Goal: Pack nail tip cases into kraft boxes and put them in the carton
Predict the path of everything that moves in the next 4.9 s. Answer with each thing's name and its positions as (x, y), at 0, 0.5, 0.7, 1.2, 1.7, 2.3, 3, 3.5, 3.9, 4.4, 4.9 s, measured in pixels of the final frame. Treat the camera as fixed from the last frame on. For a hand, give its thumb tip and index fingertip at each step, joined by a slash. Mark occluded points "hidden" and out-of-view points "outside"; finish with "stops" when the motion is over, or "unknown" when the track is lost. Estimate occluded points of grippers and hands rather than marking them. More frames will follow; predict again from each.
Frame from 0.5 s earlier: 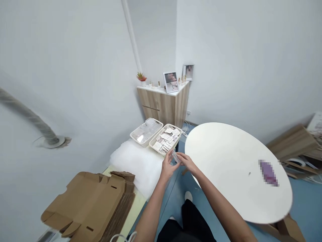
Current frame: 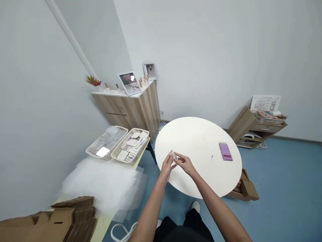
clear plastic hinged case: (174, 157) (204, 146) (204, 146) (194, 147) (190, 153) (182, 153) stops
card of dark nail tips: hidden hidden hidden hidden hidden hidden hidden hidden (134, 138) (178, 142) (184, 156)
left hand: (173, 155)/(173, 150) (200, 147)/(197, 144) (200, 147)/(197, 144) (187, 147)/(187, 145) (186, 159)/(184, 151) (175, 151)/(174, 148) (138, 163)/(135, 153) (137, 165)/(133, 153) (137, 164)/(134, 153) (166, 159)/(163, 149) (179, 163)/(180, 152)
right hand: (175, 159)/(173, 153) (202, 150)/(198, 145) (202, 150)/(199, 145) (196, 150)/(194, 149) (196, 156)/(195, 152) (188, 155)/(187, 150) (134, 145)/(134, 142) (131, 146)/(132, 146) (137, 135)/(138, 137) (180, 141)/(181, 142) (189, 157)/(188, 159)

